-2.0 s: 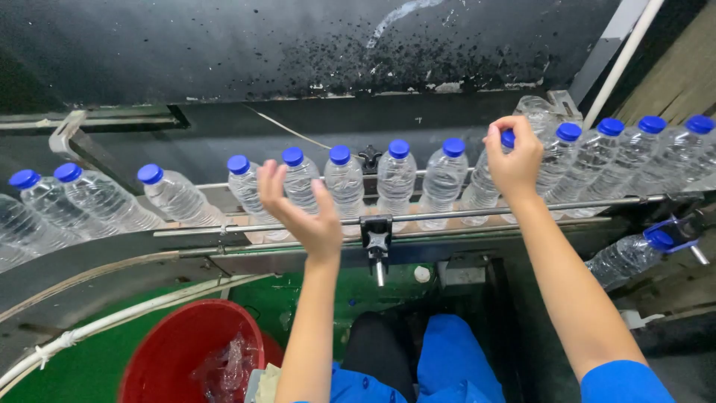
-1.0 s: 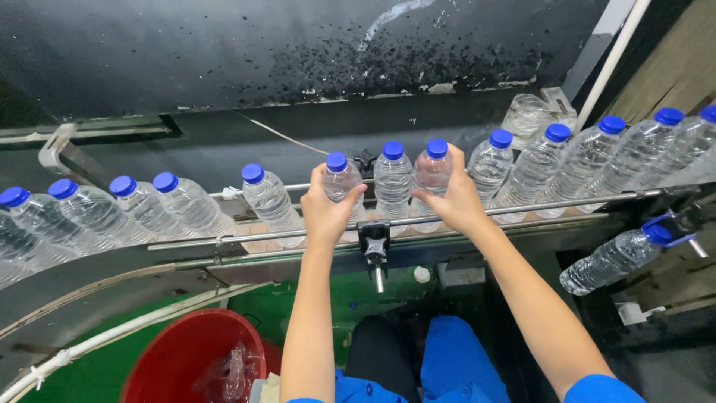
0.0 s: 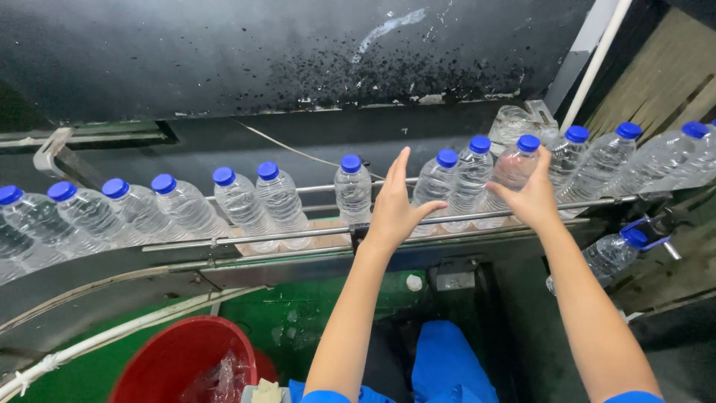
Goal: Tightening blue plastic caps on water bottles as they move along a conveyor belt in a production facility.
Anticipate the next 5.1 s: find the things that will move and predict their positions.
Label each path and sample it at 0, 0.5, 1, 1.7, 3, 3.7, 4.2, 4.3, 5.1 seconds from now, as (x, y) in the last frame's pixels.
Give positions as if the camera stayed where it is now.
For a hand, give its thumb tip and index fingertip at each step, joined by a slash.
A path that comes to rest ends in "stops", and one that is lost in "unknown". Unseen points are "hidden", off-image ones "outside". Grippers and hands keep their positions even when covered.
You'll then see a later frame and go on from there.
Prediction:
clear water bottle with blue cap: (511, 176) (623, 139) (623, 139) (623, 139) hidden hidden hidden hidden hidden
clear water bottle with blue cap: (243, 206) (243, 206) (327, 192) (393, 189) (567, 171) (567, 171) (567, 171) (567, 171) hidden
clear water bottle with blue cap: hidden hidden hidden (163, 207) (163, 207) (298, 197) (341, 198) (349, 197) (415, 191)
left hand: (445, 205)/(406, 147) (277, 181)/(242, 164) (341, 189)/(316, 166) (408, 194)/(363, 154) (338, 188)/(299, 162) (312, 190)/(282, 162) (363, 199)/(337, 167) (365, 194)/(346, 163) (323, 200)/(325, 189)
right hand: (484, 182)/(530, 144) (529, 163)/(568, 145) (533, 168)/(576, 142) (411, 191)/(432, 143) (406, 198)/(409, 170) (330, 182)/(328, 165) (332, 166)/(352, 169) (342, 164)/(361, 167) (407, 143)/(418, 151)

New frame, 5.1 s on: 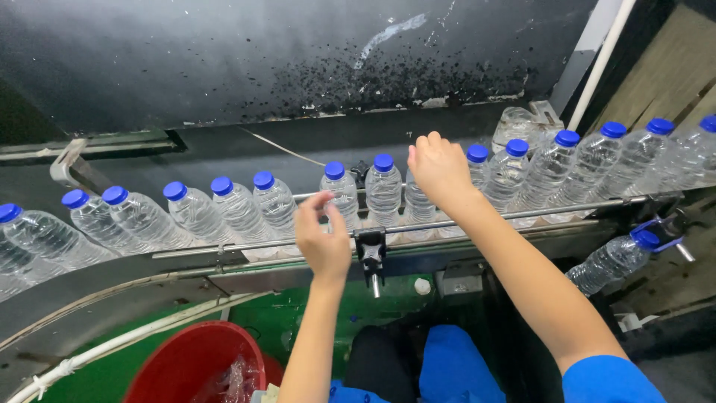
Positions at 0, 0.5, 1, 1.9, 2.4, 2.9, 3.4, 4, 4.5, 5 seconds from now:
clear water bottle with blue cap: (421, 196) (459, 186) (496, 181) (574, 168) (574, 168) hidden hidden hidden hidden hidden
clear water bottle with blue cap: hidden hidden (129, 223) (129, 223) (129, 223) (321, 204) (346, 203) (363, 203) (401, 203) (446, 195)
left hand: (329, 207)/(331, 195) (342, 191)/(309, 159) (209, 206)/(177, 201) (276, 192)/(256, 182) (282, 196)/(239, 194) (339, 210)/(307, 180) (371, 204)/(326, 177) (387, 204)/(338, 166) (420, 201)/(379, 158) (416, 213)/(412, 186)
right hand: (412, 149)/(423, 156) (463, 138)/(460, 146) (504, 131)/(500, 139) (329, 215)/(317, 190) (354, 210)/(353, 154) (311, 193)/(310, 172) (337, 176)/(350, 176) (346, 169)/(352, 159) (399, 160)/(412, 159) (456, 140)/(463, 145)

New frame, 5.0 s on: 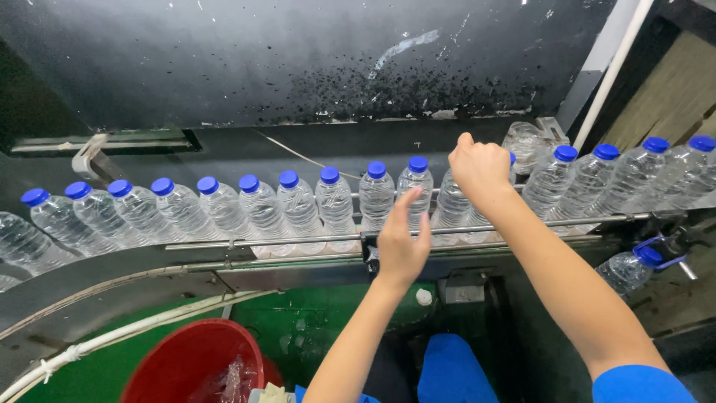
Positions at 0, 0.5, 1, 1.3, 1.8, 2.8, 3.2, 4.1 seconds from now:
clear water bottle with blue cap: (453, 198) (496, 193) (542, 180) (542, 180) (542, 180) hidden hidden hidden
clear water bottle with blue cap: hidden (170, 202) (170, 202) (170, 202) (256, 202) (351, 202) (385, 200) (453, 202)
left hand: (423, 216)/(420, 189) (303, 194)/(279, 173) (244, 195)/(206, 186) (274, 190)/(240, 180) (272, 190)/(246, 178) (368, 204)/(343, 176) (383, 216)/(370, 188) (336, 199)/(304, 175)
right hand: (464, 150)/(470, 155) (509, 144)/(525, 150) (439, 227)/(432, 223) (439, 228)/(434, 228) (404, 228)/(402, 227) (343, 173)/(355, 175) (380, 159)/(384, 158) (447, 152)/(458, 143)

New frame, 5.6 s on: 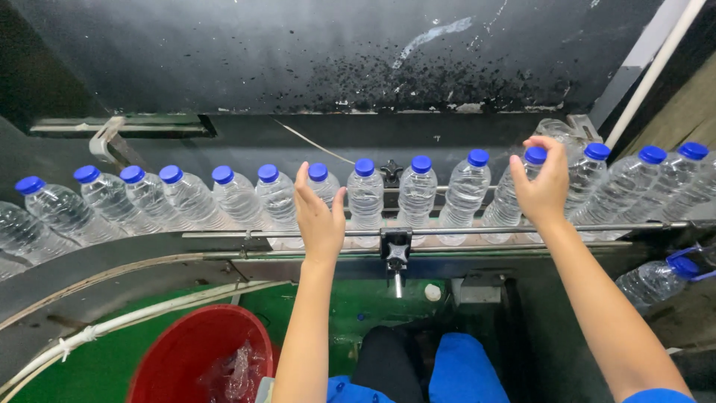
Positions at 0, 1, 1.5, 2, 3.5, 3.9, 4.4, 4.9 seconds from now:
clear water bottle with blue cap: (323, 198) (414, 198) (462, 202) (500, 199) hidden hidden hidden hidden
clear water bottle with blue cap: hidden hidden hidden hidden (361, 205) (361, 205) (437, 198) (478, 199)
clear water bottle with blue cap: hidden hidden hidden hidden (287, 208) (287, 208) (309, 200) (316, 202)
left hand: (341, 189)/(304, 165) (438, 203)/(415, 166) (342, 195)/(337, 176) (297, 178)/(264, 170) (245, 216)/(226, 214) (257, 191)/(231, 199) (311, 177)/(267, 178) (318, 178)/(280, 178)
right hand: (515, 155)/(532, 141) (408, 166)/(421, 171) (467, 154)/(477, 165) (507, 154)/(518, 161) (438, 231)/(434, 231) (437, 225)/(432, 228) (452, 157)/(440, 155) (509, 154)/(480, 166)

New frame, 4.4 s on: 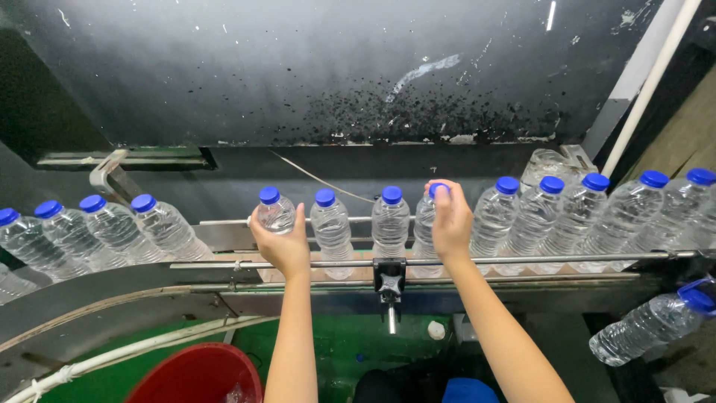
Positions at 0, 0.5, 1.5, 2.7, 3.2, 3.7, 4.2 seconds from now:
clear water bottle with blue cap: (430, 227) (471, 227) (530, 219) (646, 225) hidden hidden hidden
clear water bottle with blue cap: (277, 222) (285, 225) (461, 243) stops
clear water bottle with blue cap: hidden hidden (245, 232) (312, 225) (356, 235) (408, 230) (445, 233)
left hand: (303, 207)/(258, 207) (309, 207)/(271, 207) (361, 237)/(308, 217) (349, 216)/(297, 196) (386, 242)/(353, 202) (432, 234)/(401, 200) (359, 211)/(353, 192)
right hand: (443, 185)/(432, 184) (500, 182)/(472, 194) (564, 175)/(534, 181) (367, 213)/(361, 192) (347, 212)/(338, 193) (407, 184)/(419, 190) (445, 175)/(454, 183)

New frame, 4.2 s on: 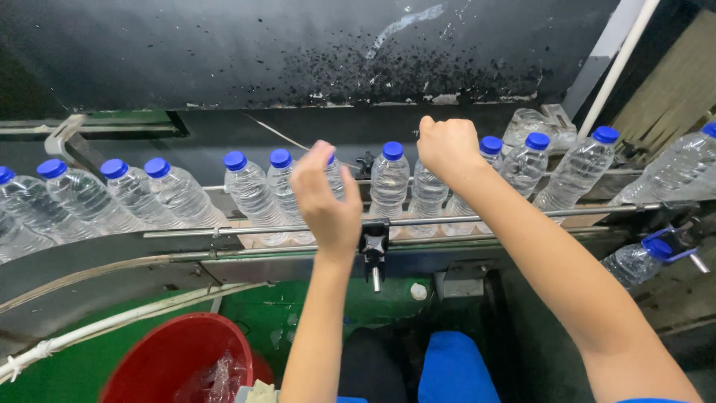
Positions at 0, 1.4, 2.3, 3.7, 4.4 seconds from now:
clear water bottle with blue cap: (428, 190) (563, 180) hidden hidden hidden
clear water bottle with blue cap: (253, 195) (381, 180) (451, 186) (582, 179) hidden
clear water bottle with blue cap: hidden hidden hidden (242, 200) (307, 193)
left hand: (341, 168)/(334, 147) (413, 185)/(387, 151) (462, 196)/(438, 165) (423, 199)/(370, 133) (333, 198)/(309, 161)
right hand: (428, 132)/(438, 140) (392, 131)/(405, 122) (451, 139)/(459, 147) (438, 140)/(442, 138) (293, 170)/(282, 151)

